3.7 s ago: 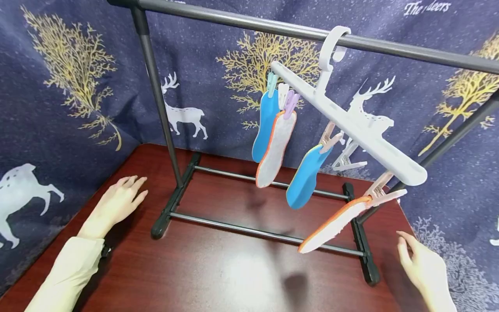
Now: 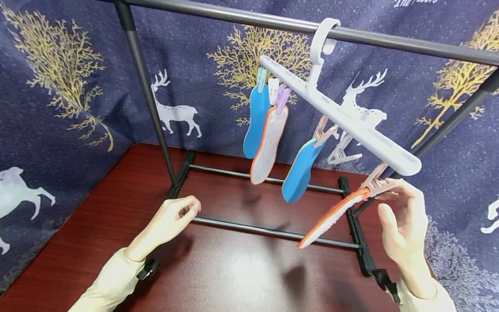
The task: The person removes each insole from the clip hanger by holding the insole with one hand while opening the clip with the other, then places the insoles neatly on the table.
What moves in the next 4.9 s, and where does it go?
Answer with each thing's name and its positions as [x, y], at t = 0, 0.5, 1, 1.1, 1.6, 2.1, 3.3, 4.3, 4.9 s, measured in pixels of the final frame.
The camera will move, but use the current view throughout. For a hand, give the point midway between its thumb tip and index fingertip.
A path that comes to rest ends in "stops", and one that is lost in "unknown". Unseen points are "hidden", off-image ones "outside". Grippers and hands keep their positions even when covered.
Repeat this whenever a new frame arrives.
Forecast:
orange-edged insole with white and red sides: [332, 218] [332, 218] [332, 218] [332, 218] [332, 218] [332, 218] [332, 218] [332, 218] [312, 219]
left hand: [197, 210] [208, 214] [214, 219] [215, 220] [227, 227] [238, 228] [267, 214] [298, 222] [306, 217]
right hand: [386, 193] [387, 181] [380, 174] [380, 175] [388, 171] [388, 172] [370, 171] [358, 175] [354, 182]

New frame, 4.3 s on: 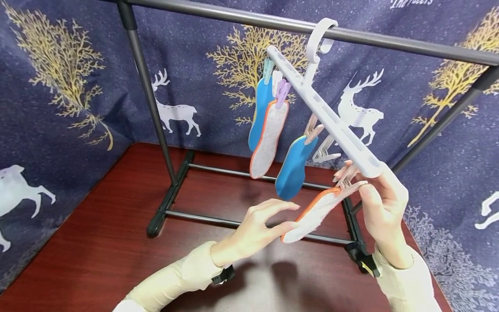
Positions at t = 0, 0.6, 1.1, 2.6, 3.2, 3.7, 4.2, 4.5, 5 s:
orange-edged insole with white and red sides: [311, 216] [310, 215] [310, 216] [302, 224] [301, 223] [300, 226] [298, 226] [296, 227] [292, 231]
right hand: [355, 171] [351, 178] [345, 180] [340, 171] stops

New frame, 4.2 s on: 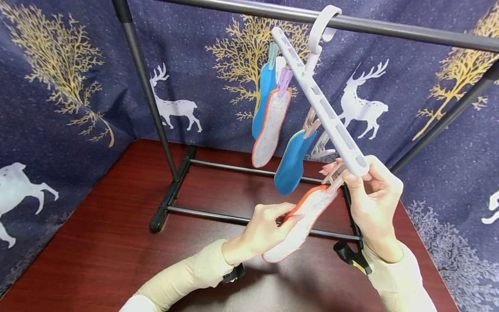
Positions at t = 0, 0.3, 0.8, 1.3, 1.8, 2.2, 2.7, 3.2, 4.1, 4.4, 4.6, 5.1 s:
orange-edged insole with white and red sides: [299, 224] [297, 225] [293, 228] [288, 229] [283, 225] [281, 227] [275, 225] [265, 224] [237, 215] [232, 215] [226, 217] [212, 217]
left hand: [302, 217] [301, 218] [297, 219] [292, 220] [286, 218] [285, 219] [280, 218] [271, 215] [240, 202] [234, 203] [229, 203] [214, 203]

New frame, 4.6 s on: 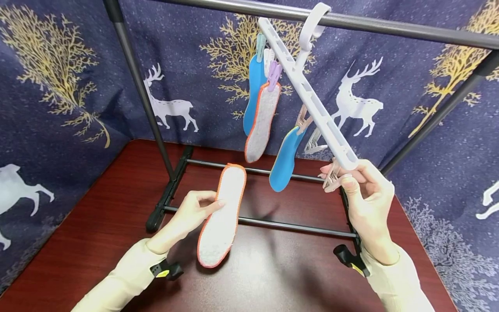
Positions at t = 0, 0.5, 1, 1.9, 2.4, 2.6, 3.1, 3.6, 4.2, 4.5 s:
orange-edged insole with white and red sides: [222, 216] [208, 217] [201, 214] [206, 220] [203, 234] [203, 236] [207, 237] stops
left hand: [225, 202] [210, 203] [204, 205] [214, 223] [215, 240] [216, 242] [216, 250] stops

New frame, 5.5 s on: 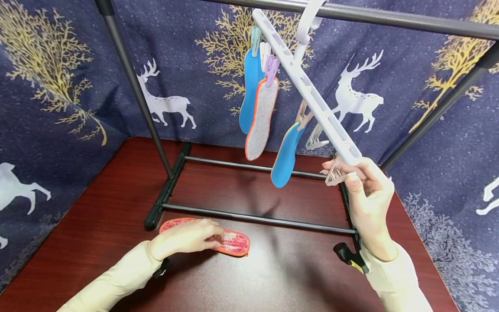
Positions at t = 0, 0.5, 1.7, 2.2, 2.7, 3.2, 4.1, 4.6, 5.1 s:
left hand: [218, 248] [225, 229] [242, 196] [247, 187] [252, 182] [257, 179] [273, 170] stops

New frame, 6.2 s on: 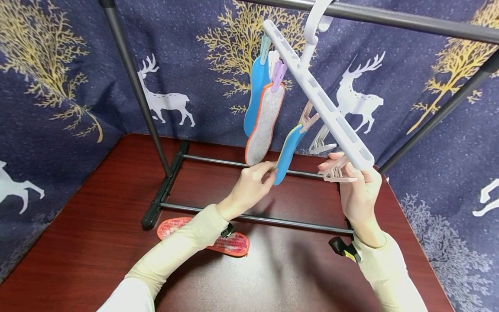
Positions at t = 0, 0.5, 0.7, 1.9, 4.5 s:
blue insole with yellow edge: [288, 153] [289, 155] [290, 154] [293, 156] [297, 158]
right hand: [339, 159] [335, 152] [335, 150] [331, 130] unknown

